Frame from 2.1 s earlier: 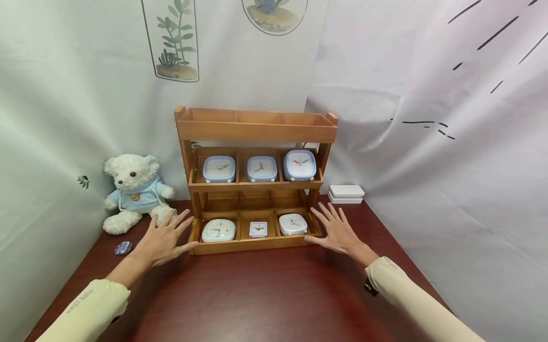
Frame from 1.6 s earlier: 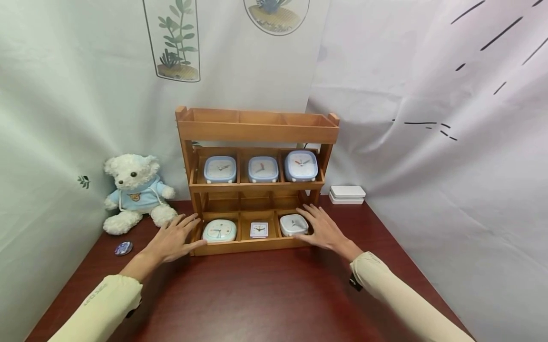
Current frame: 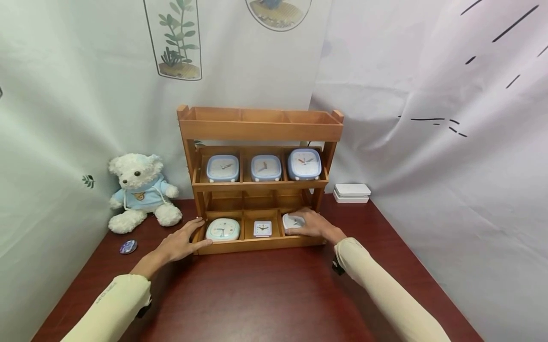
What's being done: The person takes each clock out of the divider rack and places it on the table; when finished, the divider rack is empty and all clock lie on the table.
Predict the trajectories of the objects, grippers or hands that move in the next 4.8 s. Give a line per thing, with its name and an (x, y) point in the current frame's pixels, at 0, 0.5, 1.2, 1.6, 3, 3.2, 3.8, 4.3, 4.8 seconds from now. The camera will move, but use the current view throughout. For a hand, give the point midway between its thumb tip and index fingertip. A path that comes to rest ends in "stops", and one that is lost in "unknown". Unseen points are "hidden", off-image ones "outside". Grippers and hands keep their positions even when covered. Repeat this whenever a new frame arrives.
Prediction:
white rounded alarm clock: (295, 222) (298, 218) (330, 218) (344, 219) (331, 214) stops
right hand: (284, 227) (287, 218) (322, 218) (338, 219) (325, 212) (321, 214) (295, 222) (270, 226) (256, 230)

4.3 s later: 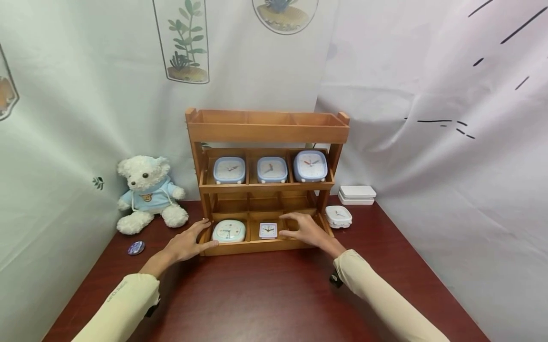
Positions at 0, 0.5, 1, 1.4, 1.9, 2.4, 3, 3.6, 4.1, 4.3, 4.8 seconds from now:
small square lilac clock: (268, 231) (268, 230) (268, 230) (269, 229) (279, 222) (313, 216) (353, 231) (360, 241) (365, 232) (364, 227) (360, 219)
right hand: (276, 228) (262, 232) (260, 234) (259, 232) (271, 224) (307, 218) (350, 232) (356, 243) (361, 235) (363, 230) (359, 222)

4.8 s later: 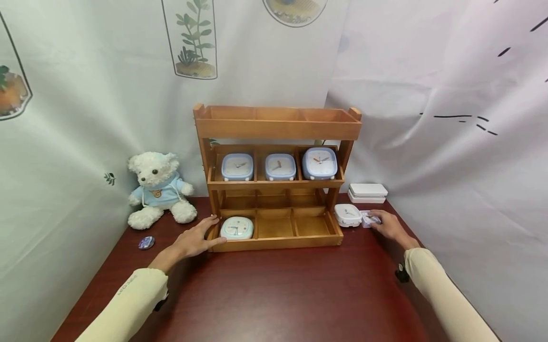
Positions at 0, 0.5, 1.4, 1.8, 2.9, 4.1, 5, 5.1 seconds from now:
pale mint rounded clock: (236, 228) (236, 228) (236, 228) (236, 228) (236, 229) (235, 227) (256, 223) (259, 224)
right hand: (369, 221) (361, 214) (318, 217) (291, 217) (234, 226) (230, 231) (248, 224) (251, 225)

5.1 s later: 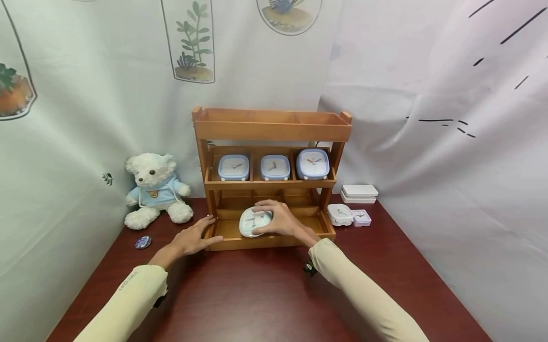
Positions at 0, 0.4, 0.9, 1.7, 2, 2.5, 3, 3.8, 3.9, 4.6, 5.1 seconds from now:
pale mint rounded clock: (255, 222) (269, 230) (303, 230) (355, 227) (356, 232) (351, 235) stops
right hand: (247, 224) (262, 233) (298, 233) (351, 228) (352, 234) (348, 237) (347, 236) (344, 213) (345, 206) (324, 169) (313, 165)

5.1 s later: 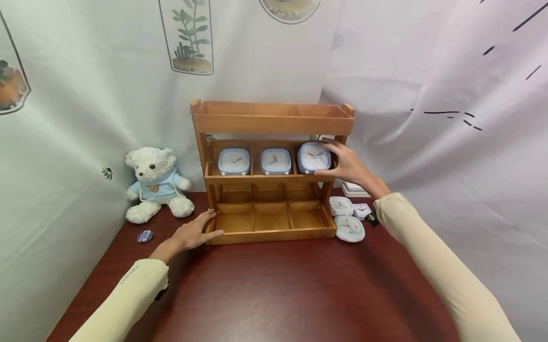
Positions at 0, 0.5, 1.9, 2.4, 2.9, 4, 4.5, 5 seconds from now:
large blue alarm clock: (314, 158) (314, 156) (355, 172) (378, 191) (386, 212) (381, 223) stops
right hand: (314, 160) (308, 160) (351, 176) (376, 194) (384, 215) (379, 224) stops

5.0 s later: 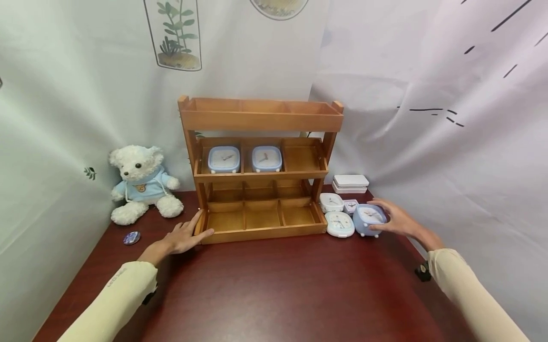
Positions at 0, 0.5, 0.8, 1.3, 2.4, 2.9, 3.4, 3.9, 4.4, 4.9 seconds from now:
right hand: (368, 217) (351, 211) (335, 208) (308, 188) (258, 160) (258, 161) (260, 161) (255, 160) (251, 159) (260, 162)

